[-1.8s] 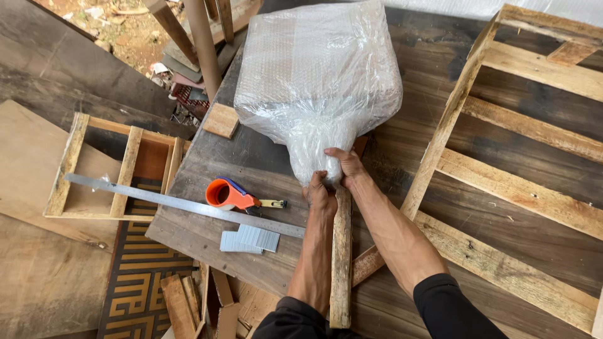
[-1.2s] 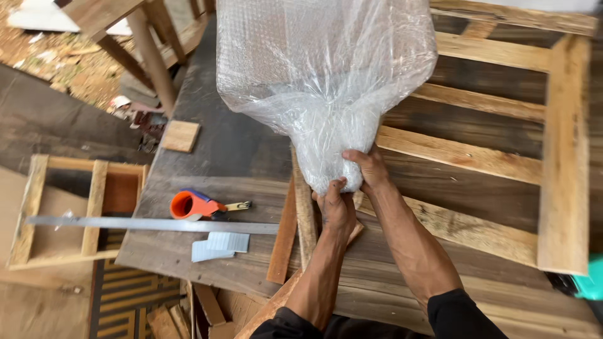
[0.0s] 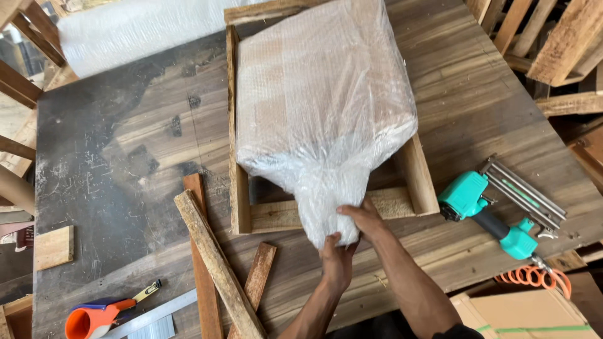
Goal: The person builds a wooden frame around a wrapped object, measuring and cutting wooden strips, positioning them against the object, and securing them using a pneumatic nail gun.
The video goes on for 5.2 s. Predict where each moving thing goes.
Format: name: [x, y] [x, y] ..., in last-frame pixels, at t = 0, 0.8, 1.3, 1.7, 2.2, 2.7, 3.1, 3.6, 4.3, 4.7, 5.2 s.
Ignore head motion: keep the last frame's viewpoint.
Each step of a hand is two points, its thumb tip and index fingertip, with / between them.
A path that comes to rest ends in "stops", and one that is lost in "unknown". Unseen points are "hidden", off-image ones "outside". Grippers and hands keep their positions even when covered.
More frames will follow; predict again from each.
bubble-wrapped package: [325, 108] [324, 125] [323, 124] [326, 128] [353, 143] [325, 137] [317, 138] [314, 133] [306, 117] stops
wooden crate frame: [325, 118] [325, 118] [323, 133] [317, 130] [320, 134] [306, 131] [307, 130] [315, 131] [319, 131] [315, 130] [313, 128]
left hand: [340, 235]/[339, 214] [341, 240]/[333, 211] [334, 237]/[326, 226] [324, 247]/[318, 229] [372, 265]/[355, 243] [341, 268]/[324, 252] [346, 246]/[325, 241] [271, 208]/[233, 188] [263, 198]/[234, 189] [328, 251]/[300, 203] [319, 215]/[303, 203]
right hand: [336, 210]/[347, 192] [342, 196]/[375, 178] [402, 186]/[427, 165] [413, 171]/[421, 182] [429, 162]/[443, 140] [399, 175]/[411, 163] [383, 185]/[400, 154] [348, 287]/[341, 222] [338, 239]/[353, 176] [338, 241]/[353, 175] [331, 214]/[344, 159]

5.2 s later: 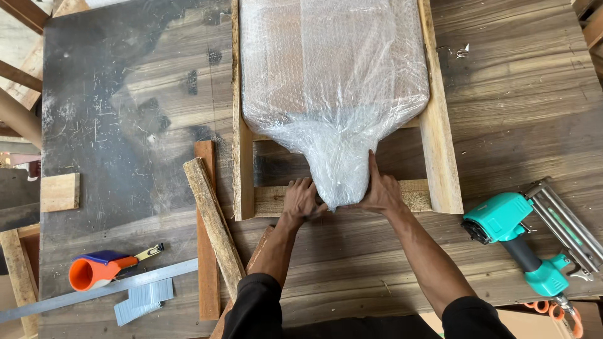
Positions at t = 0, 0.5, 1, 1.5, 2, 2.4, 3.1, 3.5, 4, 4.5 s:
wooden crate frame: [339, 105] [339, 119] [355, 115] [354, 125] stops
smooth reddish wooden slat: [207, 234] [207, 234] [207, 234] [207, 234] [207, 234] [201, 211] [314, 180] [374, 189] [373, 197] [369, 200]
rough pale wooden strip: [220, 234] [220, 234] [220, 234] [224, 235] [185, 225] [180, 220] [197, 206] stops
left hand: [330, 205]/[315, 187] [327, 204]/[312, 190] [355, 206]/[337, 189] [243, 255]/[205, 252] [200, 238]/[174, 231] [215, 234]/[197, 229] [276, 218]/[265, 184] [242, 207]/[236, 197] [263, 220]/[265, 218] [263, 219]/[265, 220]
right hand: [344, 210]/[369, 151] [345, 207]/[370, 165] [370, 201]/[395, 163] [254, 241]/[255, 211] [241, 246]/[246, 222] [224, 253]/[227, 231] [257, 212]/[264, 198] [372, 191]/[373, 190] [378, 193]/[378, 194] [301, 238]/[320, 229]

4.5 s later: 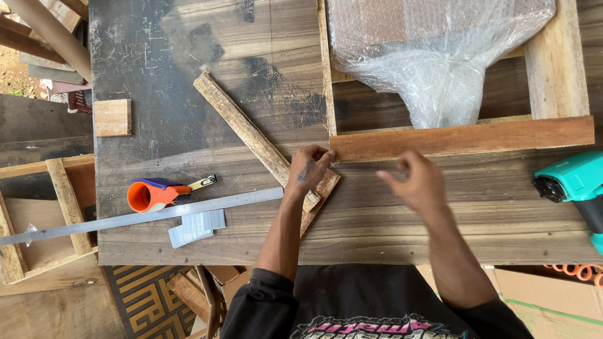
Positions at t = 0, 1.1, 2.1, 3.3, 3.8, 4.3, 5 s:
smooth reddish wooden slat: [462, 139] [456, 141] [487, 138] [482, 146] [498, 145] [502, 145] [487, 147]
left hand: [335, 155]/[334, 157] [335, 154]/[333, 154] [420, 150]/[414, 119] [595, 130]/[558, 134] outside/[571, 133] outside/[574, 131] [593, 125]/[564, 117]
right hand: [378, 175]/[398, 168] [335, 164]/[331, 142] [491, 149]/[520, 131] [570, 152]/[572, 151] [563, 155]/[569, 154] [569, 158]/[576, 155] [573, 151]/[577, 154]

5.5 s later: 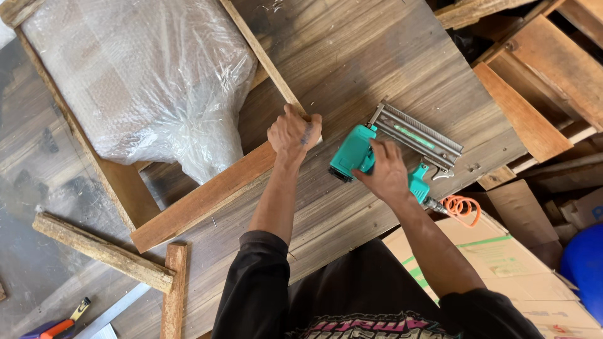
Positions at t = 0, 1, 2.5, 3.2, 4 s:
teal pneumatic nail gun: [396, 155] [407, 147] [371, 70] [372, 87] [372, 104]
left hand: [313, 121]/[297, 120] [287, 120]/[286, 109] [284, 124]/[283, 112] stops
right hand: [354, 173]/[368, 141] [404, 177]/[401, 160] [394, 97]/[402, 93] [394, 112]/[405, 101] [395, 129]/[400, 121]

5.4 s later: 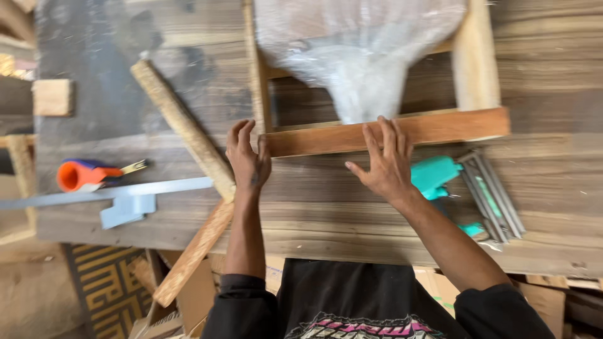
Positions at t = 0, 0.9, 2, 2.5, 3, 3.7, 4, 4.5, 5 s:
wooden crate frame: [372, 66] [340, 61] [327, 21] [324, 18] [327, 18] [320, 21] [330, 13] stops
smooth reddish wooden slat: [384, 134] [443, 109] [468, 77] [468, 75] [467, 78] [469, 73] [471, 72] [473, 69] [477, 69]
left hand: [260, 135]/[254, 121] [324, 158]/[320, 157] [411, 155]/[392, 133] [415, 156]/[391, 133] [416, 156]/[390, 133] [389, 138]/[383, 141] [399, 132]/[395, 135] [401, 132]/[396, 136] [416, 149]/[396, 134]
right hand: [348, 163]/[365, 128] [359, 155]/[381, 125] [444, 108]/[451, 116] [444, 109]/[451, 115] [444, 111]/[450, 116] [445, 112]/[450, 117] stops

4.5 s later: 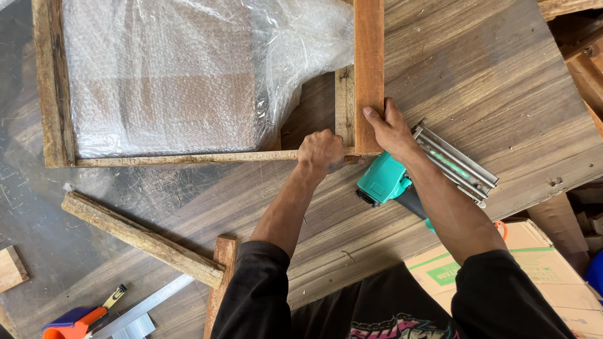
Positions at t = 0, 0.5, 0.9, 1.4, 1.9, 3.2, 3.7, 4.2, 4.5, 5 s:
wooden crate frame: [207, 78] [209, 78] [207, 81] [209, 78] [209, 75] [205, 74] [200, 74] [199, 75] [200, 72] [200, 69]
smooth reddish wooden slat: [369, 61] [372, 61] [370, 64] [368, 62] [369, 64] [367, 61] [366, 61] [366, 57] [366, 52] [366, 47]
teal pneumatic nail gun: [426, 177] [426, 177] [426, 177] [426, 177] [426, 177] [424, 183] [449, 186] [498, 128] [464, 132] [464, 129]
left hand: [336, 149]/[335, 151] [358, 157]/[335, 147] [335, 141]/[346, 123] [340, 144]/[363, 113] [339, 142]/[368, 110] [362, 157]/[360, 109] [337, 132]/[358, 107] [365, 173]/[358, 103] stops
right hand: [369, 110]/[374, 111] [368, 112]/[372, 112] [367, 112]/[370, 112] [367, 114]/[368, 114] [382, 167]/[400, 140] [376, 203]/[416, 158] [453, 205]/[449, 171] [505, 173]/[510, 155] [474, 167]/[495, 156] [477, 165]/[501, 153]

